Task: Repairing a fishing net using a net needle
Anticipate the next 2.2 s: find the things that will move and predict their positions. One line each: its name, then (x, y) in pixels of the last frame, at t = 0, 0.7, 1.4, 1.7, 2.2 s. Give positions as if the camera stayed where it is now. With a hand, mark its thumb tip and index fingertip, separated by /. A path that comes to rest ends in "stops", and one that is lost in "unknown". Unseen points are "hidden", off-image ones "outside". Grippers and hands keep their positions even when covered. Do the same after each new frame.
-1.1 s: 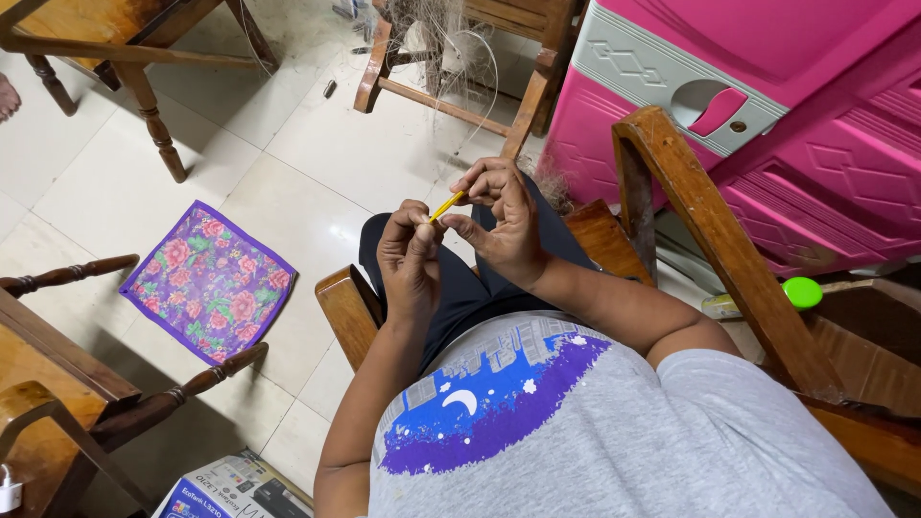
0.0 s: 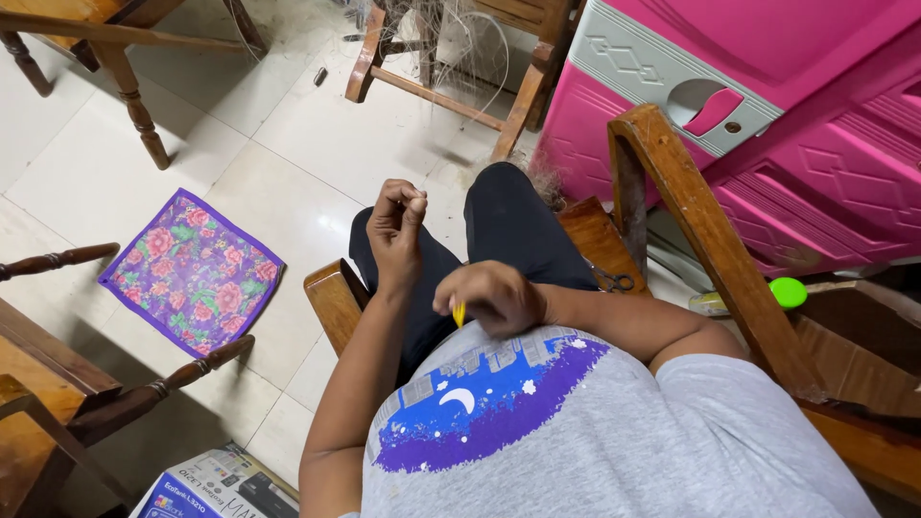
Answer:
yellow net needle: (459, 311) (498, 233) (488, 230) (492, 228) (483, 230)
left hand: (423, 196)/(421, 200) (444, 213)/(438, 205) (428, 212)/(432, 216) (426, 208)/(427, 212) (441, 210)/(447, 202)
right hand: (458, 311)/(446, 311) (462, 237)/(454, 228) (463, 235)/(451, 228) stops

